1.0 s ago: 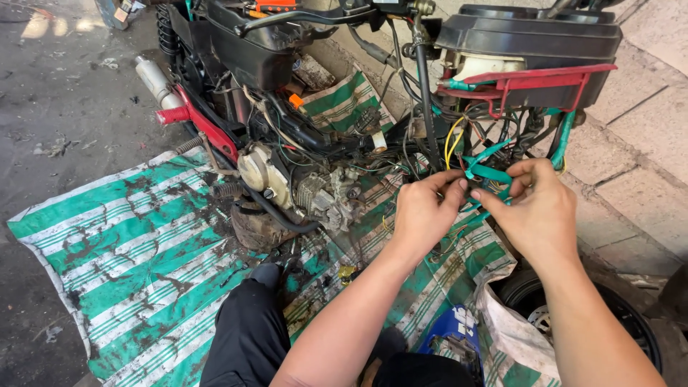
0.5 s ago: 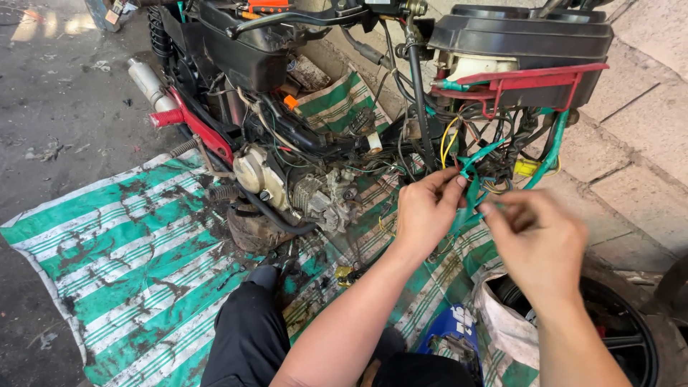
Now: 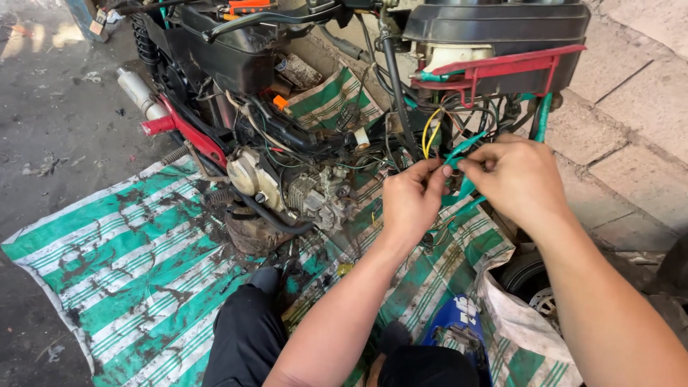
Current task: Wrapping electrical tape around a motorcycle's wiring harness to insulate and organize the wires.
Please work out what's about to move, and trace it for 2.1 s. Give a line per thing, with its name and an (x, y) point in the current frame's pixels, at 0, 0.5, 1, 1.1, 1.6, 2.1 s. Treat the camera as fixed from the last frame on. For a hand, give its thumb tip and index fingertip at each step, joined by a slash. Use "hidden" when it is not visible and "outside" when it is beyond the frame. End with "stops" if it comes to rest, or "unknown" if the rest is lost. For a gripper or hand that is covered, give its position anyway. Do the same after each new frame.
left hand: (444, 172)/(441, 168) (438, 173)/(442, 171) (432, 172)/(438, 173) (434, 170)/(437, 172) (432, 181)/(435, 159) (427, 177)/(434, 166)
right hand: (470, 169)/(475, 162) (475, 169)/(474, 166) (459, 160)/(466, 154) (457, 161)/(463, 154) (455, 163)/(482, 155) (460, 162)/(492, 155)

